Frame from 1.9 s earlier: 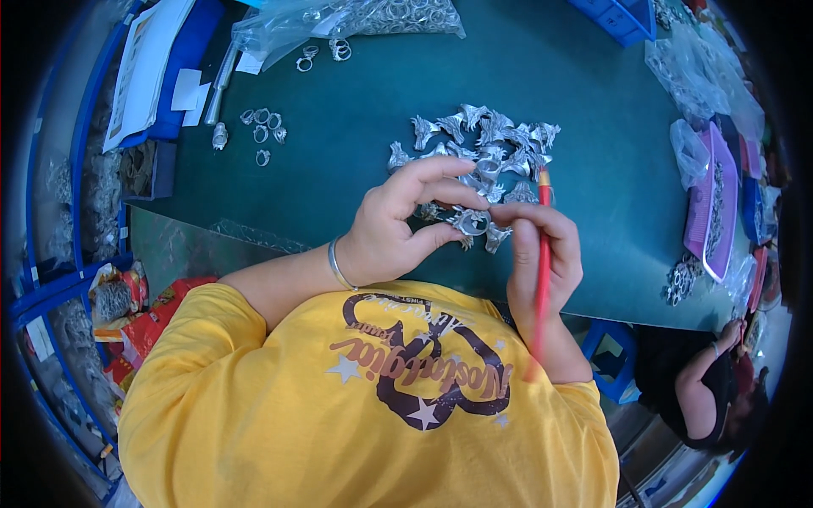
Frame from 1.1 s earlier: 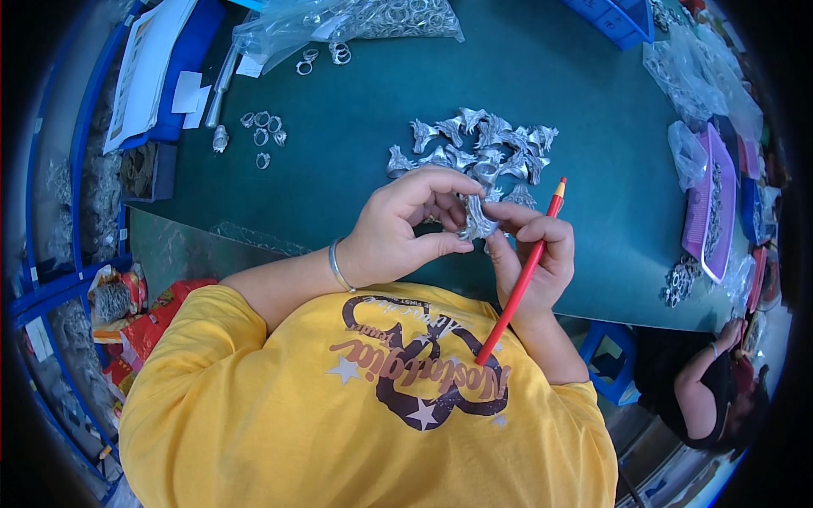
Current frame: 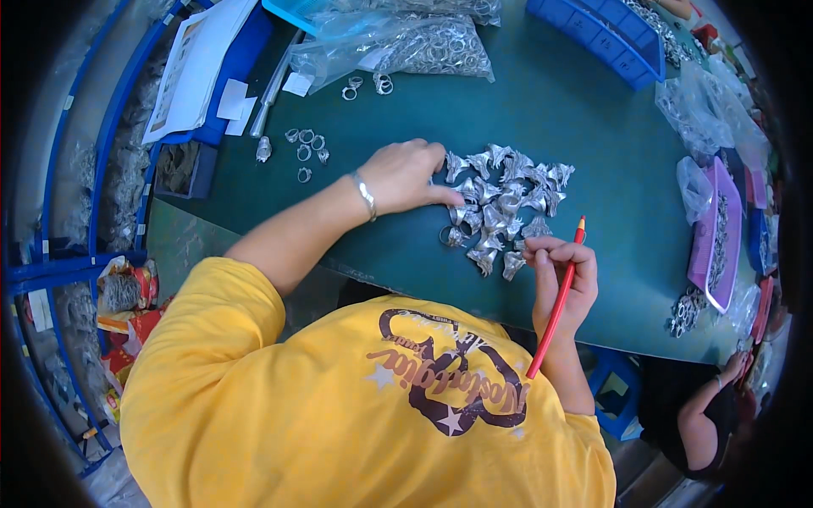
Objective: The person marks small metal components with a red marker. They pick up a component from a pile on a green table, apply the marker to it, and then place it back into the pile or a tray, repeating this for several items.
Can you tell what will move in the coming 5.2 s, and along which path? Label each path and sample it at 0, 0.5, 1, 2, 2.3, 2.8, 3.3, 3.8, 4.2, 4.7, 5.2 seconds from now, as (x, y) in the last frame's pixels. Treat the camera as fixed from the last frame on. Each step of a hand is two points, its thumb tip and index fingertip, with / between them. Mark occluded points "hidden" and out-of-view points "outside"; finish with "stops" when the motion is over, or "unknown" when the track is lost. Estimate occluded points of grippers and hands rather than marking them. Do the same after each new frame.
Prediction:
red marker pencil: (556, 300) (501, 274) (570, 294) (530, 289) (544, 286) (555, 281) (569, 289) (545, 278) (529, 288) (557, 312) (550, 312)
silver metal ring: (434, 185) (466, 237) (474, 250) (475, 249) (482, 250) (366, 7) hidden hidden hidden hidden hidden
silver metal ring: (455, 165) (455, 165) (455, 165) (455, 165) (455, 165) (455, 165) (455, 165) (465, 209) (476, 238) (474, 241) (469, 242)
left hand: (442, 197)/(434, 170) (457, 232)/(464, 218) (461, 265)/(468, 236) (463, 260)/(464, 233) (459, 259)/(464, 242) (449, 23)/outside (472, 37)/(484, 9) (464, 224)/(470, 202) (468, 259)/(476, 224) stops
right hand: (541, 252)/(554, 251) (466, 250)/(494, 234) (554, 253)/(561, 214) (489, 264)/(512, 240) (502, 253)/(519, 238) (520, 245)/(524, 239) (540, 251)/(545, 243) (518, 240)/(520, 218) (500, 249)/(508, 231) (527, 274)/(534, 259) (505, 269)/(514, 268)

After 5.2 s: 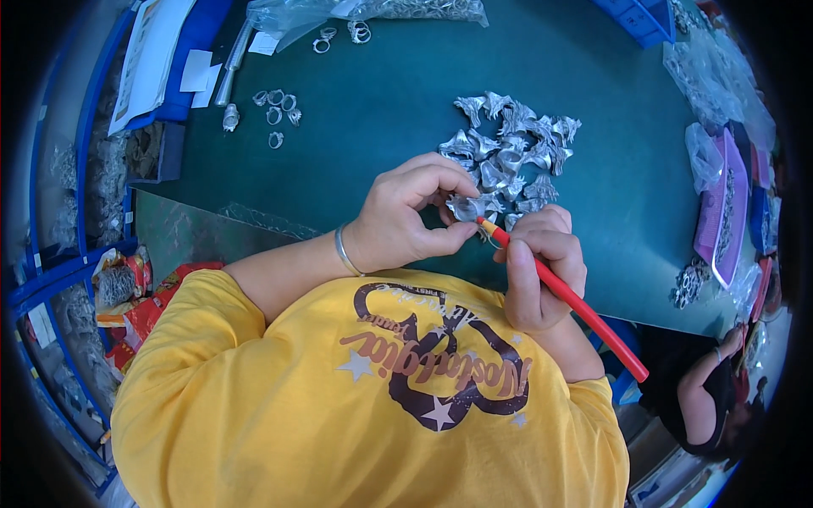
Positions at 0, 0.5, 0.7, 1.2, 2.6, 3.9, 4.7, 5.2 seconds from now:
red marker pencil: (561, 293) (565, 296) (557, 296) (541, 255) (570, 262) (559, 265) (562, 288) (569, 289)
silver metal ring: hidden hidden hidden hidden hidden (480, 202) (462, 210) (464, 210)
left hand: (462, 227)/(475, 191) (460, 235)/(470, 189) (460, 238)/(470, 193) (463, 218)/(472, 184) outside (467, 218)/(478, 185) (460, 224)/(472, 198) (466, 223)/(475, 193)
right hand: (510, 242)/(521, 242) (515, 251)/(528, 249) (504, 249)/(517, 248) (501, 218)/(515, 197) (546, 214)/(551, 207) (539, 231)/(548, 190) (512, 237)/(525, 237) (526, 241)/(537, 244)

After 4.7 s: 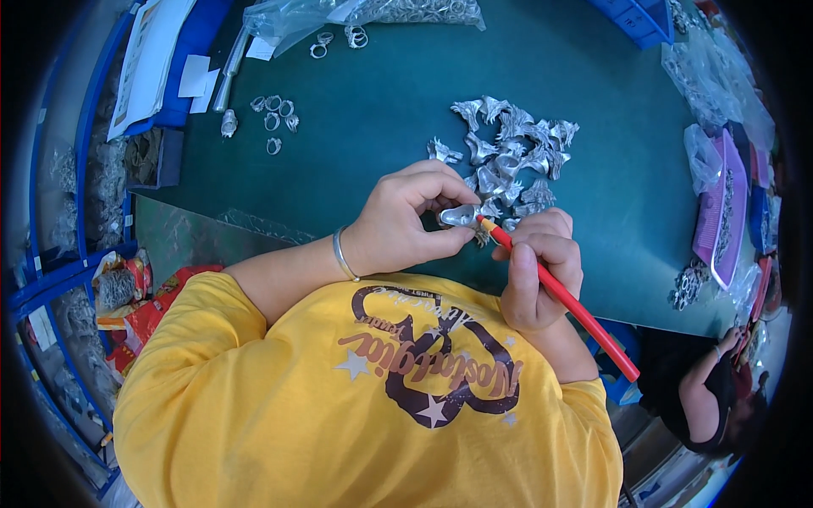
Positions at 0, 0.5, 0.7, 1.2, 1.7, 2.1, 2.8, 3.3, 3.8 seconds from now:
red marker pencil: (559, 293) (566, 295) (562, 296) (573, 276) (541, 248) (570, 257) (574, 263) (568, 257) (531, 255)
silver metal ring: (460, 216) (462, 216) (461, 217) (466, 218) (482, 211) (477, 208) hidden hidden hidden
silver metal ring: (467, 112) (467, 112) (467, 112) (467, 112) (467, 112) (467, 112) (467, 112) (473, 154) (483, 201)
left hand: (458, 229)/(470, 203) (464, 228)/(473, 199) (464, 232)/(472, 203) (467, 227)/(478, 190) (471, 234)/(479, 200) (456, 207)/(461, 198) outside (474, 178)/(476, 128) (479, 218)/(492, 181)
right hand: (509, 243)/(522, 244) (523, 247)/(533, 250) (515, 249)/(528, 250) (540, 229)/(544, 215) (492, 230)/(529, 203) (554, 226)/(550, 190) (555, 227)/(549, 202) (540, 214)/(538, 189) (495, 222)/(517, 207)

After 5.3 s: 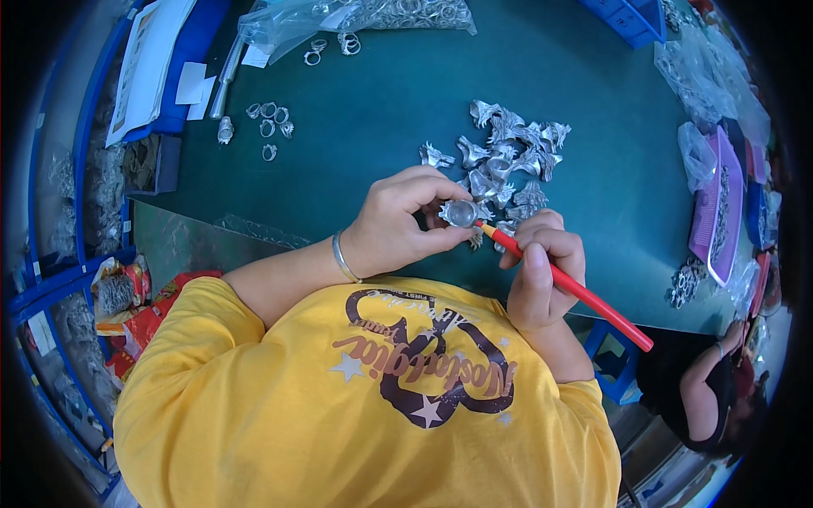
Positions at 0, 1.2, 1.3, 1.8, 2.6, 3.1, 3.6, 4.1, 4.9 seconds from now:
red marker pencil: (565, 282) (540, 250) (538, 252) (563, 249) (516, 239) (560, 262) (556, 291) (565, 282) (554, 292)
silver metal ring: (436, 156) (436, 156) (436, 156) (436, 156) (447, 182) (459, 206) (454, 213) (450, 206) (451, 224)
left hand: (463, 232)/(466, 196) (458, 198)/(463, 190) (474, 247)/(487, 194) unknown
right hand: (531, 246)/(528, 244) (496, 212)/(509, 201) (496, 212)/(507, 205) (539, 205)/(537, 204) (472, 217)/(493, 192) (537, 221)/(546, 188) (517, 247)/(529, 250) (526, 239)/(536, 238) (502, 247)/(514, 251)

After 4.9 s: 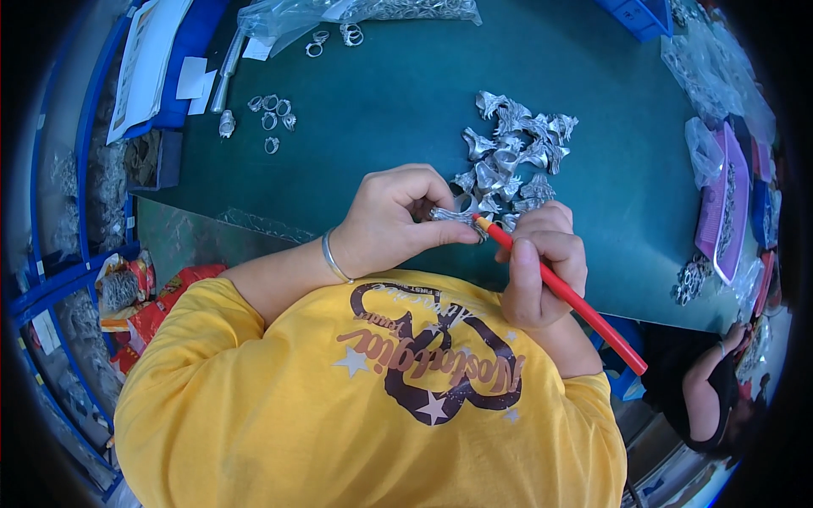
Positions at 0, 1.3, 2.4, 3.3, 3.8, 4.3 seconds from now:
red marker pencil: (561, 288) (548, 242) (537, 241) (577, 261) (576, 273) (591, 264)
silver metal ring: (488, 103) (488, 103) (482, 187) (477, 198) (468, 205) (476, 204)
right hand: (509, 241)/(522, 245) (517, 204)/(542, 193) (499, 206)/(524, 187) (551, 216)/(564, 177) (523, 229)/(533, 228) (554, 226)/(555, 226)

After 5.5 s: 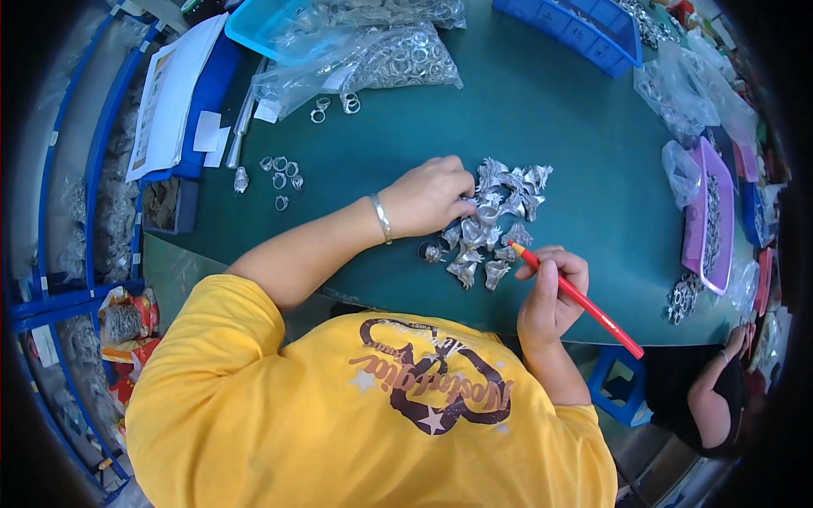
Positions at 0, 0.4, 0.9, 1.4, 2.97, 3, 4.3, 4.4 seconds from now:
red marker pencil: (575, 296) (536, 292) (514, 297) (549, 296) (541, 318) (542, 318) (526, 292) (524, 289)
silver metal ring: (470, 198) (457, 216) (463, 246) (469, 246) (456, 257) (456, 257) (473, 246) (472, 243)
left hand: (468, 204)/(468, 188) (455, 226)/(462, 197) (460, 268)/(467, 232) (461, 267)/(462, 235) (456, 272)/(464, 246) (455, 272)/(465, 246) (455, 241)/(452, 244) (457, 248)/(450, 239)
right hand: (547, 263)/(547, 259) (509, 248)/(508, 237) (476, 262)/(498, 251) (530, 253)/(528, 227) (494, 280)/(501, 278) (494, 279)/(500, 277) (486, 265)/(506, 243) (485, 261)/(504, 246)

